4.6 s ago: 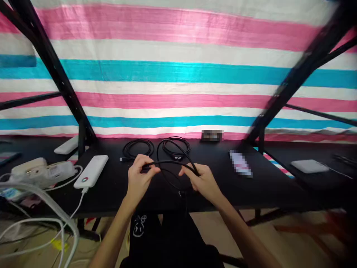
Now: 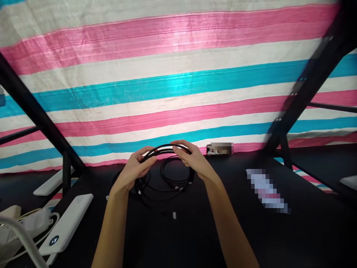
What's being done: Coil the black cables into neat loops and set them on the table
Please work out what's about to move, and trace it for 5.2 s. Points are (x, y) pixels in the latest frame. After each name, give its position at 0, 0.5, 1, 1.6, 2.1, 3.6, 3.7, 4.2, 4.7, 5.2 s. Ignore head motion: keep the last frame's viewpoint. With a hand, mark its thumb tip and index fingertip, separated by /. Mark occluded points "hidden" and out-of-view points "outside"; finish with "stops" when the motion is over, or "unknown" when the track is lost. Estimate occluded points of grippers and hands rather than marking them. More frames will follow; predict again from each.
thick black HDMI cable: (165, 176) (158, 172) (163, 146) (158, 145) (167, 148) (164, 165) (164, 165) (174, 150) (185, 135) (164, 134)
left hand: (158, 155)/(157, 150) (155, 150)/(156, 150) (146, 141)/(147, 157) (144, 143)/(138, 160) (141, 137)/(147, 141) (160, 150)/(164, 143) (161, 150)/(163, 144) (160, 144)/(165, 148) (166, 151)/(161, 146) (149, 138)/(150, 145)
right hand: (174, 148)/(171, 146) (164, 151)/(162, 143) unknown

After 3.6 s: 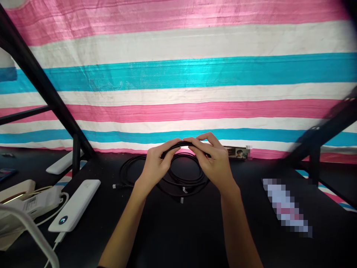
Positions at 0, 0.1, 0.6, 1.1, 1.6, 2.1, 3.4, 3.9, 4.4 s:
thick black HDMI cable: (181, 167) (181, 167) (194, 151) (210, 135) (185, 131) (185, 133) (192, 146) (189, 156) (180, 153)
left hand: (178, 149)/(182, 141) (179, 149)/(181, 142) (178, 142)/(183, 147) (183, 150)/(175, 143) (165, 134)/(165, 141) (165, 134)/(163, 141) (170, 143)/(158, 133) (172, 147)/(180, 134) (158, 139)/(155, 139)
right hand: (192, 146)/(182, 139) (191, 146)/(182, 140) (219, 134)/(217, 123) (247, 135)/(254, 120) (217, 136)/(216, 127) (197, 137)/(212, 123) (212, 134)/(209, 139) (197, 142)/(195, 141) (200, 140)/(199, 142)

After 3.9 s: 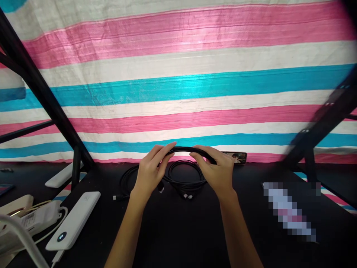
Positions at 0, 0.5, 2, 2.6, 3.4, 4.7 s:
thick black HDMI cable: (187, 164) (178, 161) (182, 165) (178, 165) (189, 148) (175, 149)
left hand: (171, 156)/(177, 143) (157, 148)/(155, 149) (167, 152)/(165, 144) (166, 147)/(152, 162) (169, 147)/(161, 165) (147, 149)/(150, 175)
right hand: (193, 150)/(192, 149) (196, 148)/(195, 150) (199, 144)/(194, 143) (195, 146)/(191, 147) (226, 137)/(212, 144) (199, 145)/(202, 163)

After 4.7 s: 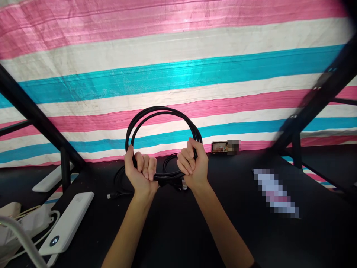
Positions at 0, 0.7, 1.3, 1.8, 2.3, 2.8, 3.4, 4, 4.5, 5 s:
thick black HDMI cable: (163, 143) (170, 160) (171, 165) (171, 157) (179, 140) (178, 138) (173, 139) (166, 145) (166, 144) (171, 149)
left hand: (133, 146)/(138, 172) (154, 142)/(151, 143) (160, 147)/(163, 150) (154, 142)/(158, 153) (164, 143)/(164, 153) (162, 142)/(169, 151) (157, 140)/(166, 146) (155, 141)/(158, 139) (154, 141)/(158, 138) (164, 145)/(165, 144)
right hand: (188, 137)/(192, 156) (185, 138)/(195, 153) (177, 149)/(178, 149) (196, 133)/(190, 131) (212, 129)/(204, 141) (214, 130)/(205, 148) (207, 132)/(199, 130) (180, 139)/(186, 138) (184, 136)/(187, 139) (188, 141)/(189, 148)

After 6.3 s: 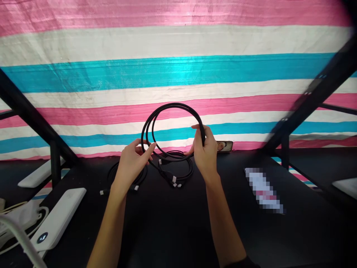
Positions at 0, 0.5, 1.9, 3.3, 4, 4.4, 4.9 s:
thick black HDMI cable: (172, 138) (169, 147) (159, 152) (170, 141) (168, 161) (169, 164) (171, 165)
left hand: (157, 147)/(152, 144) (151, 137)/(149, 130) (140, 139)/(127, 152) (153, 140)/(142, 158) (151, 135)/(144, 154) (152, 141)/(151, 161) (152, 144)/(144, 177)
right hand: (197, 130)/(191, 127) (189, 133)/(182, 127) (173, 145)/(175, 157) (193, 128)/(189, 137) (177, 140)/(177, 140) (187, 135)/(190, 153) (182, 151)/(179, 151)

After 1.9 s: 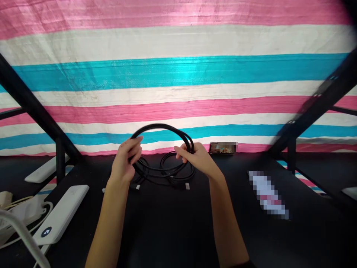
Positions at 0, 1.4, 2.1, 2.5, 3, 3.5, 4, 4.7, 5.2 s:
thick black HDMI cable: (162, 152) (173, 141) (171, 161) (171, 164) (173, 165) (179, 144) (177, 134) (163, 132) (163, 145)
left hand: (143, 138)/(130, 151) (156, 140)/(144, 157) (154, 135)/(147, 154) (155, 140)/(154, 160) (155, 144)/(146, 176) (167, 143)/(160, 160) (176, 149)/(176, 151) (158, 143)/(160, 145) (152, 139)/(141, 149)
right hand: (176, 146)/(177, 157) (196, 129)/(192, 137) (180, 140)/(180, 140) (190, 136)/(193, 154) (184, 151)/(181, 151) (212, 124)/(198, 130) (219, 130)/(200, 134) (192, 134)/(178, 140) (176, 139)/(180, 130)

